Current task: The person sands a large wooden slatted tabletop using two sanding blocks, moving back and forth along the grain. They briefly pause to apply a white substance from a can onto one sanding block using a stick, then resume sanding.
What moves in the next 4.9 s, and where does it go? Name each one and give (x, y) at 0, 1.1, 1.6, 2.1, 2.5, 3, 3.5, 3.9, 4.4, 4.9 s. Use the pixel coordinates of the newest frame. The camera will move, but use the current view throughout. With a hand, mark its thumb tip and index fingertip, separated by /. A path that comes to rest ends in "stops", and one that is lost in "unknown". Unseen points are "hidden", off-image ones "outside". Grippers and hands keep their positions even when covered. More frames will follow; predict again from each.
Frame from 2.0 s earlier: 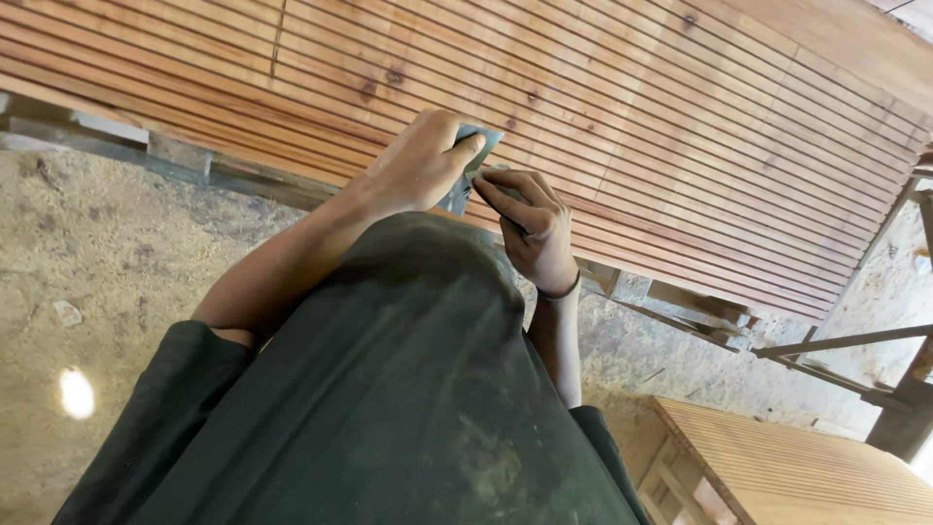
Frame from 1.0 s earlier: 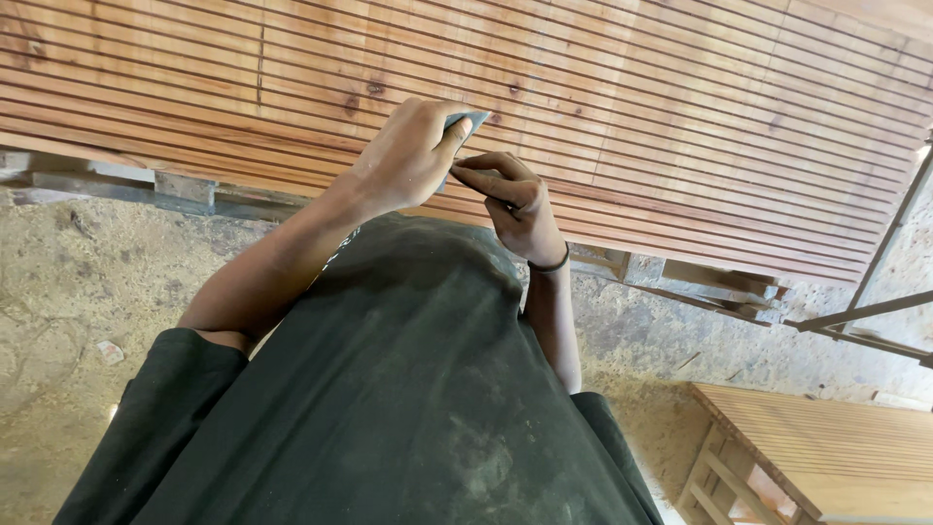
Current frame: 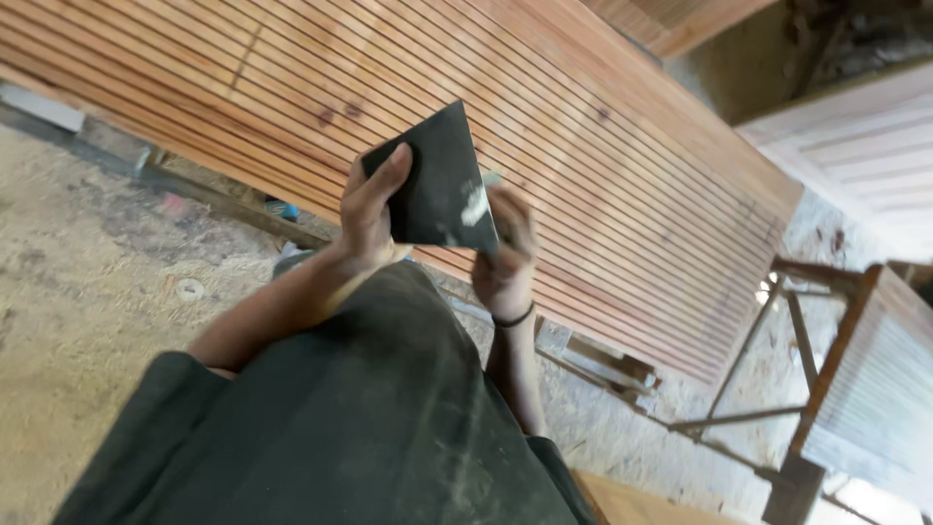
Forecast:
larger dark metal scraper plate: (433, 178) outside outside outside outside outside outside outside outside outside
smaller dark metal scraper plate: (493, 211) outside outside outside outside outside outside outside hidden outside
left hand: (397, 156)/(425, 162) outside outside outside outside outside outside outside outside unknown
right hand: (483, 233)/(462, 219) outside outside outside outside outside outside outside unknown

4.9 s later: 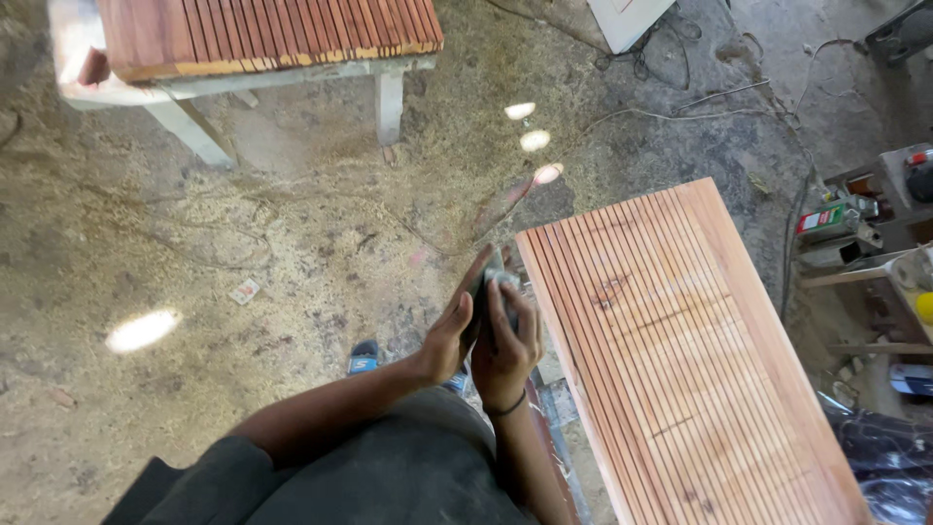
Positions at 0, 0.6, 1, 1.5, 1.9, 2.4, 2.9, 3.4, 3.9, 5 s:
larger dark metal scraper plate: (481, 289) (490, 265) (454, 300) (419, 271) (445, 298) (489, 305) (486, 275) (481, 278) (465, 284) (454, 288)
smaller dark metal scraper plate: (501, 300) (492, 310) (472, 315) (438, 312) (484, 290) (531, 290) (499, 298) (482, 312) (493, 330) (441, 318)
left hand: (462, 287)/(489, 243) (459, 271)/(502, 245) (419, 310)/(474, 277) (390, 289)/(431, 232) (425, 302)/(477, 253) (471, 300)/(519, 257) (454, 269)/(501, 248) (457, 271)/(491, 251) (456, 272)/(484, 267) (432, 295)/(471, 287)
right hand: (490, 303)/(492, 280) (482, 325)/(474, 306) (457, 332)/(453, 312) (429, 334)/(417, 316) (463, 302)/(466, 282) (500, 303)/(510, 284) (479, 309)/(482, 288) (457, 323)/(461, 299) (480, 346)/(492, 326) (434, 335)/(429, 303)

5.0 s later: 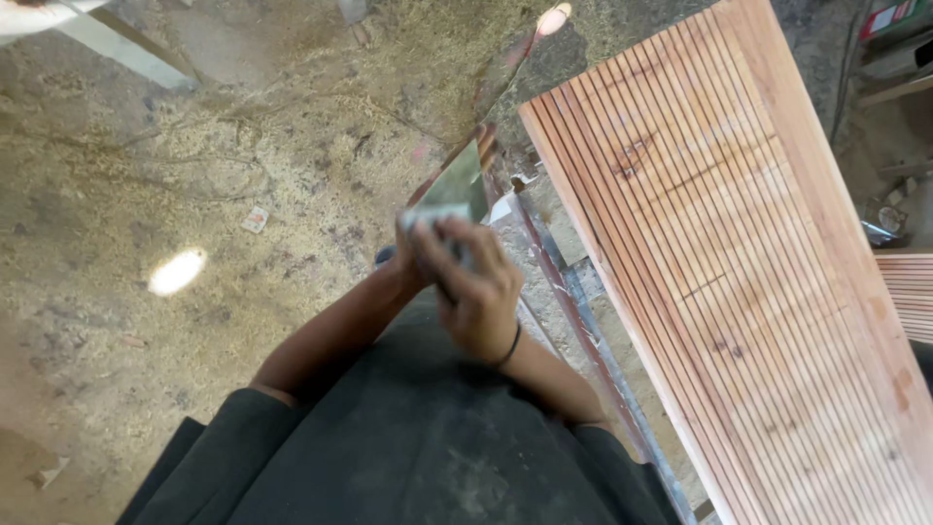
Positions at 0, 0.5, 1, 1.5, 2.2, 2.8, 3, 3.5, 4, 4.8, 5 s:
larger dark metal scraper plate: (453, 190) (442, 219) (442, 186) (462, 257) (437, 150) (377, 141) (390, 154) (438, 158) (450, 224) (383, 159) (404, 182)
smaller dark metal scraper plate: (437, 236) (472, 202) (448, 225) (540, 221) (428, 247) (555, 237) (571, 227) (498, 223) (509, 199) (468, 237) (417, 255)
left hand: (430, 203)/(473, 185) (407, 191)/(468, 184) (384, 161)/(470, 143) (449, 209)/(504, 203) (428, 167)/(478, 189) (384, 168)/(384, 169) (374, 154)/(379, 139) (427, 154)/(432, 177) (462, 203)/(477, 174) (365, 140)/(369, 107) (395, 156)/(427, 133)
right hand: (435, 255)/(419, 222) (447, 247)/(443, 199) (444, 235)/(428, 192) (527, 236)/(542, 206) (450, 248)/(445, 228) (573, 230)/(566, 207) (584, 233)/(582, 209) (494, 245)/(479, 208) (488, 223)/(486, 184) (472, 242)/(457, 217) (425, 277)/(402, 249)

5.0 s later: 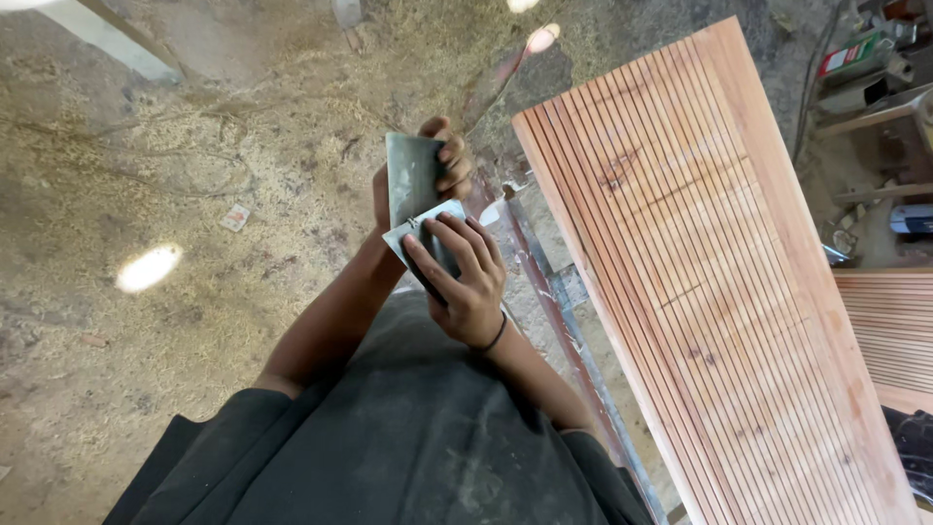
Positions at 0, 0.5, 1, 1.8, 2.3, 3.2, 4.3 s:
larger dark metal scraper plate: (414, 175) (443, 190) (424, 187) (271, 140) (299, 81) outside outside
smaller dark metal scraper plate: (427, 245) (444, 236) (428, 239) (275, 159) (449, 132) (551, 218) outside
left hand: (407, 149)/(440, 128) (360, 194)/(452, 146) (327, 192)/(411, 117) (176, 146)/(265, 91) (250, 48)/(323, 43) outside outside
right hand: (433, 267)/(414, 238) (433, 269)/(421, 234) (414, 265)/(404, 228) (279, 199)/(259, 151) (442, 121)/(446, 108) (548, 210)/(552, 225) outside

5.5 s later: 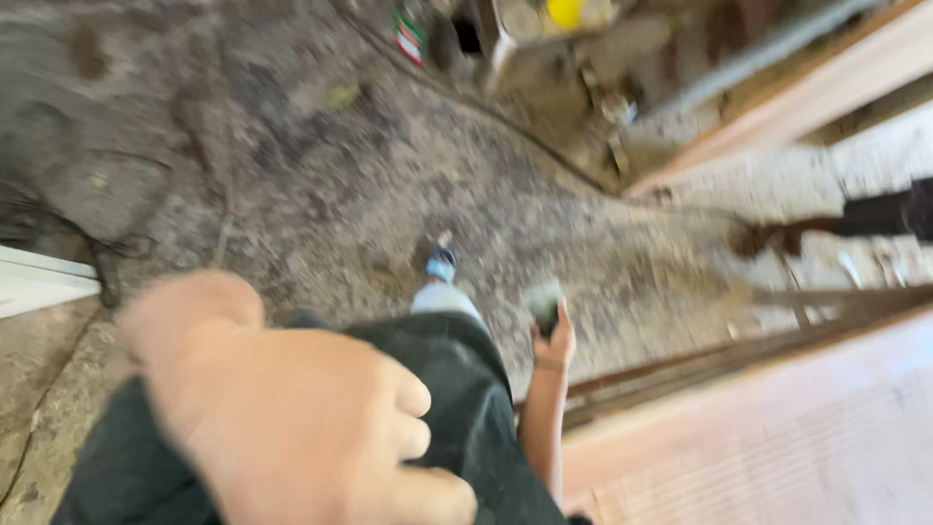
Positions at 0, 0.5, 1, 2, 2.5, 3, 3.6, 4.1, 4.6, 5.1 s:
smaller dark metal scraper plate: (544, 306) (622, 175) outside outside outside outside outside outside outside outside
wooden stir stick: hidden hidden outside outside outside outside outside outside outside (607, 15)
left hand: (369, 394)/(371, 364) (726, 146)/(705, 128) outside outside (574, 15)/(565, 32) outside outside outside outside outside
right hand: (562, 298)/(555, 297) (647, 164)/(640, 166) outside outside outside outside outside outside outside (631, 16)/(626, 20)

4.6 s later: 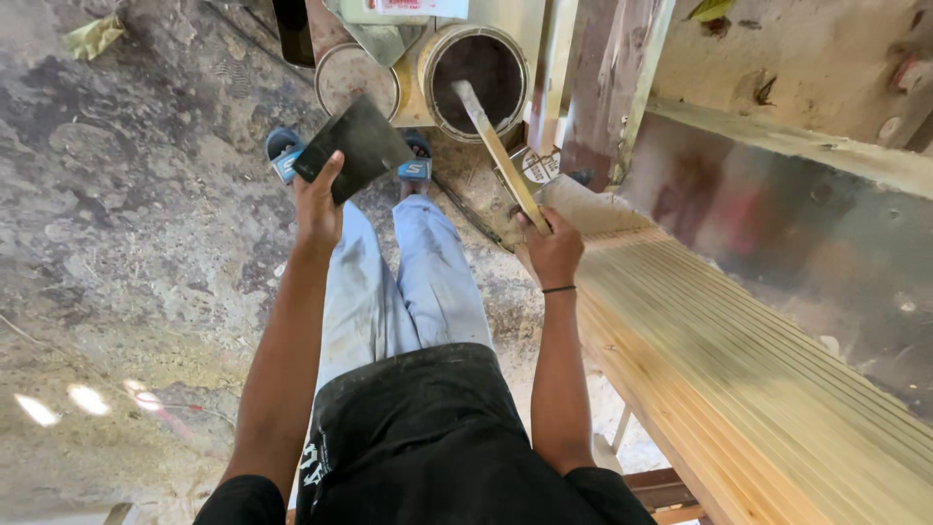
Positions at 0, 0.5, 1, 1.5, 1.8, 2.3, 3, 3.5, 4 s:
larger dark metal scraper plate: (347, 152) (366, 117) (388, 117) (415, 111) (408, 113) (396, 105) (398, 80) (388, 80) (372, 87)
smaller dark metal scraper plate: (363, 143) (383, 108) (404, 107) (433, 103) (425, 104) (413, 96) (413, 69) (401, 67) (386, 74)
wooden stir stick: (500, 156) (514, 142) (509, 133) (520, 159) (506, 162) (513, 145) (498, 149) (512, 165) (517, 153)
left hand: (337, 151)/(334, 131) (351, 122)/(346, 107) (376, 118)/(378, 100) (410, 105)/(416, 112) (404, 103)/(408, 118) (391, 95)/(393, 116) (385, 81)/(387, 94) (369, 86)/(360, 72) (354, 91)/(346, 70)
right hand: (520, 214)/(536, 207) (534, 185)/(528, 181) (535, 181)/(519, 202) (564, 211)/(556, 230) (553, 208)/(562, 222) (563, 206)/(586, 199) (543, 215)/(549, 199) (552, 223)/(543, 235) (560, 216)/(548, 228)

